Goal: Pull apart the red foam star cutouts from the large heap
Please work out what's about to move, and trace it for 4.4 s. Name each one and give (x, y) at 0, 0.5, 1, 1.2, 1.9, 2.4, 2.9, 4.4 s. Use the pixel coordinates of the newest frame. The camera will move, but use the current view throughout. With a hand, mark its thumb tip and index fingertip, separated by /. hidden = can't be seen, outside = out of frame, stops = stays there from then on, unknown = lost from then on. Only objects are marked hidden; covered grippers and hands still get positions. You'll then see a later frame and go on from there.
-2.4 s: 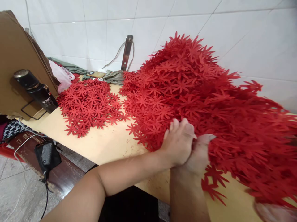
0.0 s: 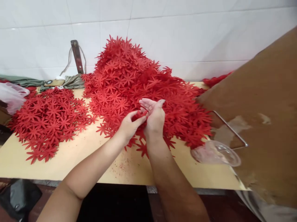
stack of red foam star cutouts: (142, 114) (130, 111) (128, 113) (128, 113) (132, 115) (131, 117) (129, 117) (125, 117)
left hand: (146, 115)/(144, 111) (128, 111)/(128, 108) (126, 116)/(124, 107) (126, 114)/(123, 107) (129, 114)/(127, 115) (128, 115)/(126, 118) (128, 112)/(123, 119) (125, 115)/(125, 115)
right hand: (166, 98)/(142, 101) (132, 111)/(131, 108) (129, 114)/(131, 111) (128, 115)/(129, 113) (137, 110)/(135, 111) (139, 110)/(136, 110) (122, 119)/(126, 118) (144, 107)/(146, 117)

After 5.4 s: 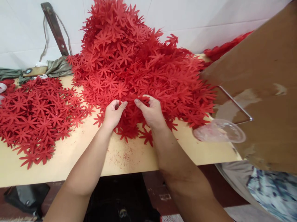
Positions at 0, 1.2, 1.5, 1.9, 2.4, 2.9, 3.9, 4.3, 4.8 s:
stack of red foam star cutouts: (130, 103) (129, 100) (123, 100) (126, 99) (133, 101) (132, 105) (126, 102) (128, 102) (131, 105)
left hand: (126, 102)/(122, 107) (124, 102)/(121, 101) (124, 102)/(123, 102) (120, 103)/(119, 97) (129, 103)/(131, 96) (134, 108)/(134, 103) (120, 99)/(122, 100) (126, 101)/(127, 96) (125, 102)/(127, 104)
right hand: (132, 101)/(136, 100) (131, 100)/(136, 103) (141, 94)/(144, 99) (135, 98)/(137, 94) (141, 93)/(138, 96) (142, 96)/(128, 96) (137, 98)/(130, 98) (131, 103)/(132, 104) (133, 101)/(135, 107)

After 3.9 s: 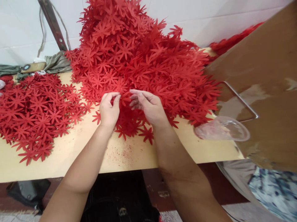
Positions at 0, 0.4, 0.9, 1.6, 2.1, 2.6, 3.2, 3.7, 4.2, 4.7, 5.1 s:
stack of red foam star cutouts: (125, 99) (127, 99) (130, 101) (132, 98) (133, 95) (134, 97) (128, 97) (128, 95) (149, 94) (132, 94) (140, 95)
left hand: (119, 96)/(121, 96) (125, 98)/(126, 93) (124, 99)/(126, 101) (108, 92)/(111, 94) (128, 97)/(127, 92) (131, 99)/(131, 93) (129, 97)/(127, 96) (123, 97)/(124, 95) (117, 95)/(114, 94) (130, 98)/(126, 102) (131, 100)/(129, 100)
right hand: (135, 94)/(129, 94) (129, 99)/(131, 101) (131, 97)/(134, 103) (136, 96)/(139, 100) (133, 97)/(136, 92) (133, 95)/(134, 97) (131, 98)/(130, 97) (135, 94)/(138, 97) (149, 88)/(154, 92) (137, 95)/(134, 93) (137, 93)/(142, 94)

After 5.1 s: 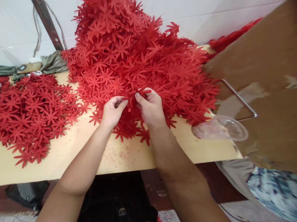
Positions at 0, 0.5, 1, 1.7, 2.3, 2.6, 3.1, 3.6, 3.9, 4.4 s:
stack of red foam star cutouts: (135, 96) (131, 95) (139, 93) (134, 95) (126, 96) (128, 99) (133, 96) (132, 98) (148, 88) (137, 94)
left hand: (127, 100)/(125, 100) (127, 101)/(125, 100) (129, 105)/(129, 98) (130, 99)/(131, 98) (127, 98)/(120, 105) (128, 98)/(119, 104) (128, 100)/(124, 94) (127, 101)/(127, 99) (123, 99)/(122, 97) (121, 94)/(118, 105)
right hand: (132, 93)/(138, 95) (131, 95)/(134, 94) (139, 91)/(147, 90) (135, 91)/(140, 93) (143, 90)/(145, 88) (128, 101)/(129, 93) (133, 96)/(136, 96) (131, 92)/(135, 99) (143, 88)/(144, 89) (129, 97)/(135, 93)

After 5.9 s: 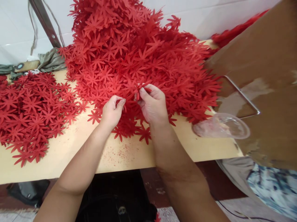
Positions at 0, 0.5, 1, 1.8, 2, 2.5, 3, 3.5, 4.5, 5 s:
stack of red foam star cutouts: (137, 90) (132, 92) (127, 97) (121, 94) (121, 93) (122, 95) (126, 95) (127, 95) stops
left hand: (125, 99)/(125, 103) (132, 99)/(128, 93) (113, 91)/(113, 92) (117, 94)/(114, 89) (115, 94)/(113, 89) (116, 95)/(116, 95) (124, 97)/(124, 94) (116, 90)/(115, 96) (128, 95)/(120, 100) (125, 101)/(121, 95)
right hand: (138, 87)/(138, 89) (136, 88)/(137, 101) (126, 93)/(129, 101) (123, 100)/(123, 100) (128, 93)/(132, 104) (126, 94)/(127, 95) (128, 92)/(131, 106) (127, 94)/(130, 97) (138, 87)/(145, 90) (137, 90)/(140, 87)

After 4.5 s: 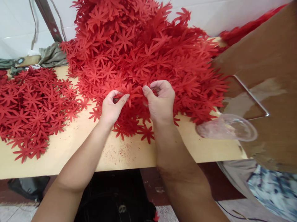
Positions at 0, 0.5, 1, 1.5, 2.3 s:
left hand: (131, 93)/(123, 97) (128, 98)/(124, 93) (130, 90)/(123, 99) (129, 91)/(124, 99) (128, 92)/(126, 99)
right hand: (142, 85)/(149, 88) (141, 87)/(144, 85) (142, 86)/(140, 86) (141, 87)/(142, 85) (130, 94)/(132, 95)

